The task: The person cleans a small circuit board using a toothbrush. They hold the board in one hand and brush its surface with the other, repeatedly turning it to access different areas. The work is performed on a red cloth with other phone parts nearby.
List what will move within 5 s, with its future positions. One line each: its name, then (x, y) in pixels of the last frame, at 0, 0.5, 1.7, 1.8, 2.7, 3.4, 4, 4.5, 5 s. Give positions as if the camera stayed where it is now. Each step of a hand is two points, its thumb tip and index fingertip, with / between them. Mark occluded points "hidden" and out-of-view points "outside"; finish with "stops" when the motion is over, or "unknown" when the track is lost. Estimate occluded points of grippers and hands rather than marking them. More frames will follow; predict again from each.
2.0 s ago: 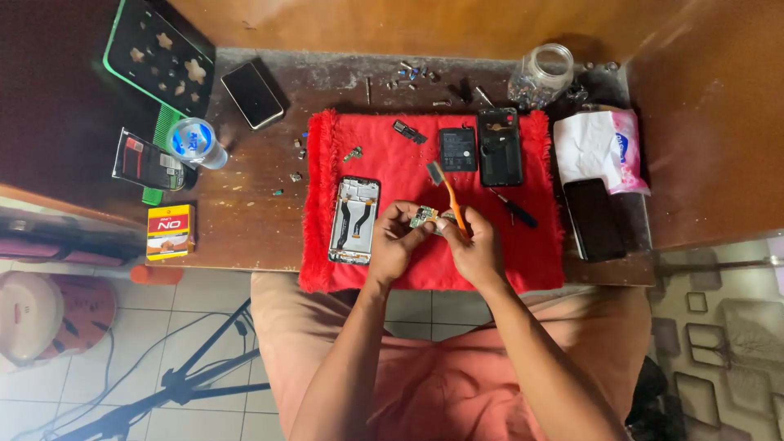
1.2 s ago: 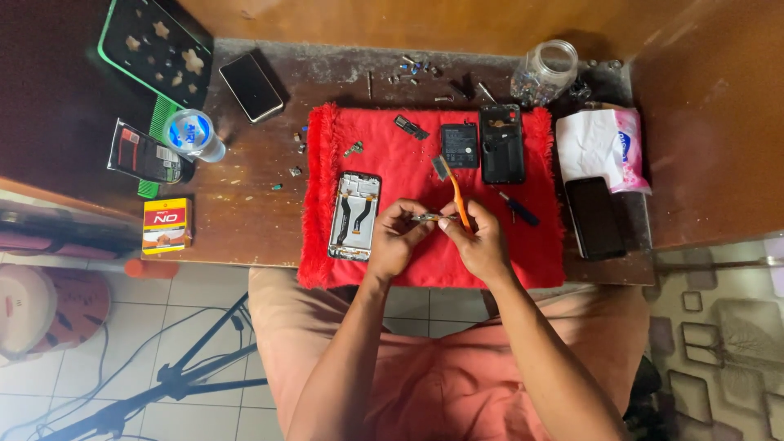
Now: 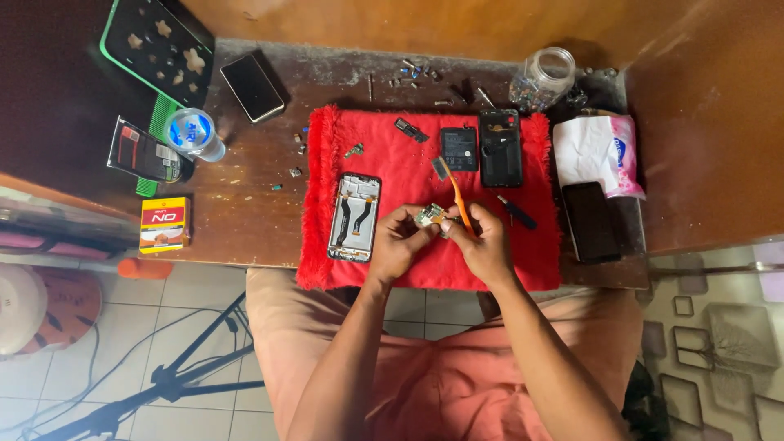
orange toothbrush: (459, 200) (461, 198) (524, 198) (526, 204) stops
blue plastic pry tool: hidden hidden (472, 226) (472, 226) (445, 215) (440, 216) (435, 217) (436, 218) (448, 222)
left hand: (441, 228)/(435, 214) (443, 229)/(438, 213) (427, 219)/(426, 214) (430, 220)/(427, 215) (433, 220)/(430, 211) (435, 222)/(430, 212) (428, 216)/(429, 220) stops
right hand: (442, 223)/(445, 214) (439, 225)/(444, 212) (521, 211)/(522, 196) (485, 224)/(486, 213) (446, 216)/(444, 212) (443, 214)/(445, 219) (435, 218)/(439, 220) stops

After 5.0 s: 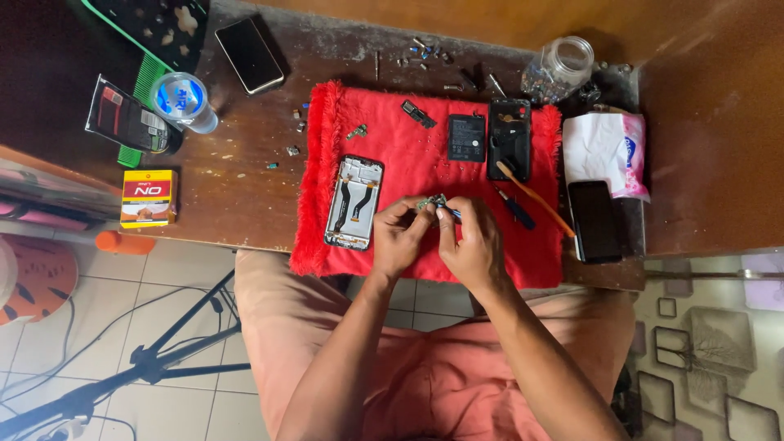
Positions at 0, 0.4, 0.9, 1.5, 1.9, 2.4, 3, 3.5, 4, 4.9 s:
small green circuit board: (431, 205) (429, 204) (430, 203) (431, 204) (435, 210) (433, 204) (424, 191) (424, 191) (427, 188) (434, 193)
blue plastic pry tool: (454, 213) (452, 214) (458, 212) (464, 210) (453, 140) (450, 169) (445, 206) (442, 203) (439, 206) hidden
tiny black camera module: hidden hidden hidden hidden (431, 137) (390, 144) stops
left hand: (434, 205)/(434, 212) (431, 204)/(433, 209) (432, 204)/(434, 209) (436, 207)/(438, 214) (429, 206)/(432, 216) (426, 205)/(427, 199) (420, 201)/(413, 186) (423, 200)/(415, 190) (423, 201)/(415, 191) (429, 202)/(426, 197)
right hand: (441, 208)/(446, 206) (439, 206)/(443, 206) (440, 205)/(445, 201) (440, 203)/(451, 202) (437, 142)/(446, 134) (414, 127)/(412, 126) (431, 198)/(431, 192) (426, 195)/(430, 190) (426, 197)/(429, 194) (430, 202)/(433, 202)

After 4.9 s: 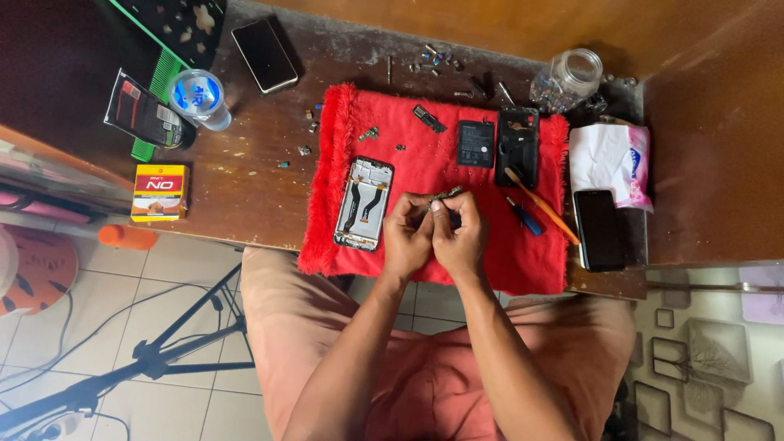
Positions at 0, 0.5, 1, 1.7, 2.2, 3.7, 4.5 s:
small green circuit board: (442, 197) (443, 199) (435, 199) (445, 194) (461, 196) (460, 194) (454, 192)
blue plastic pry tool: hidden hidden hidden (465, 199) (486, 198) (480, 197) (476, 204)
left hand: (437, 206)/(434, 201) (440, 210)/(437, 198) (437, 209)/(432, 192) (434, 200)/(435, 195) (429, 179)/(430, 172) (450, 193)/(453, 194) (452, 203)/(449, 198)
right hand: (438, 206)/(440, 206) (441, 202)/(445, 204) (439, 198)/(444, 198) (446, 197)/(452, 195) (469, 199)/(475, 203) (481, 201)/(482, 193) (467, 198)/(465, 190)

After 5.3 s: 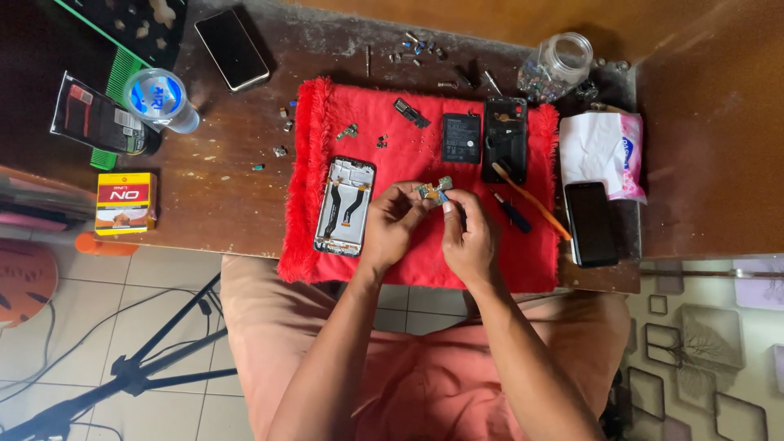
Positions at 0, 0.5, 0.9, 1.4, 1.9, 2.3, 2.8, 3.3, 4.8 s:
blue plastic pry tool: (458, 208) (457, 209) (450, 205) (443, 206) (438, 204) (440, 202) (452, 212) (452, 216) (459, 213)
right hand: (448, 203)/(445, 194) (450, 205)/(446, 197) (445, 204)/(444, 195) (436, 200)/(435, 196) (437, 201)/(432, 196) (440, 199)/(435, 198) (436, 204)/(441, 207) (437, 207)/(441, 212) (445, 204)/(442, 200)

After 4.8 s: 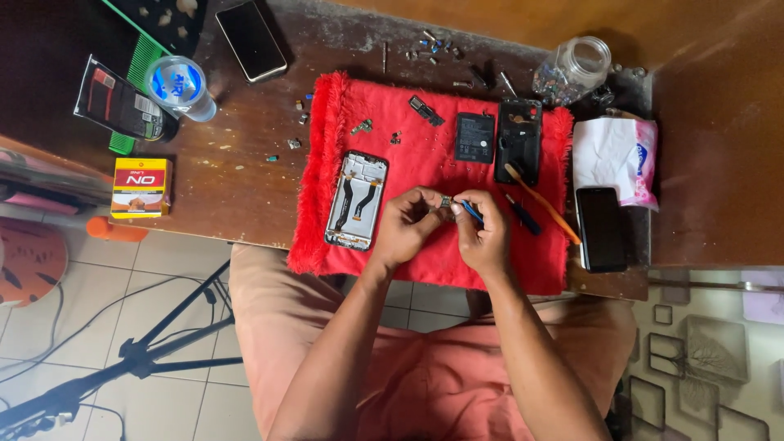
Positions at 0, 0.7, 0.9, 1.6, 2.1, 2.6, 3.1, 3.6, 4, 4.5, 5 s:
small green circuit board: (445, 202) (445, 189) (436, 185) (428, 178) (444, 179) (448, 184) (455, 188) (458, 191) (459, 193) stops
orange toothbrush: (544, 203) (544, 203) (544, 203) (546, 203) (578, 199) (480, 219) (482, 236) (483, 236) (479, 244) (499, 224) (510, 225)
blue plastic pry tool: (472, 212) (473, 207) (482, 207) (478, 227) stops
left hand: (451, 213)/(450, 202) (437, 207)/(437, 177) (427, 199)/(429, 174) (421, 184)/(423, 163) (427, 190)/(440, 165) (429, 192)/(443, 171) (432, 196)/(449, 177) (435, 197)/(452, 179) (436, 200)/(454, 181) stops
right hand: (458, 202)/(456, 198) (470, 204)/(468, 197) (480, 206)/(477, 199) (545, 214)/(552, 201) (583, 213)/(587, 204) (493, 234)/(488, 228) (493, 247)/(488, 246) (494, 245)/(489, 244) (491, 251)/(486, 248) (513, 233)/(507, 232) (521, 234)/(515, 234)

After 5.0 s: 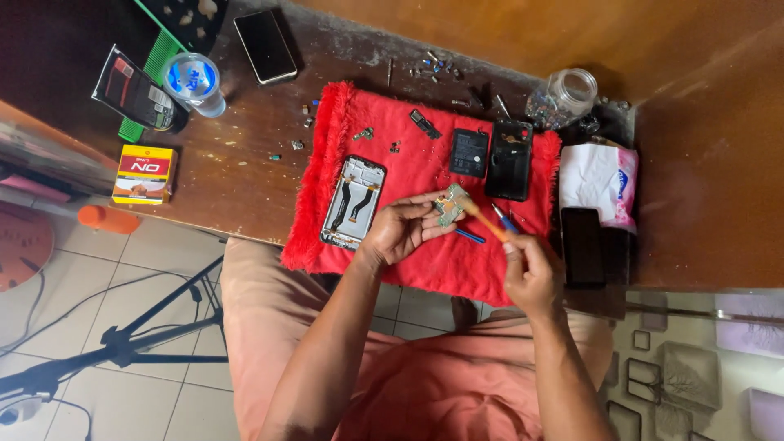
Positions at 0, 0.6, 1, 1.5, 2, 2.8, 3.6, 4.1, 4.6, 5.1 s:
orange toothbrush: (499, 233) (511, 231) (492, 246) (476, 254) (493, 245) (509, 233) (489, 243) (481, 248) (487, 244) (491, 256)
right hand: (508, 242)/(503, 242) (522, 243)/(517, 240) (504, 255)/(498, 251) (488, 260)/(482, 260) (506, 254)/(500, 249) (521, 246)/(516, 236) (502, 255)/(497, 249) (493, 257)/(487, 253) (498, 256)/(495, 251) (501, 264)/(494, 258)

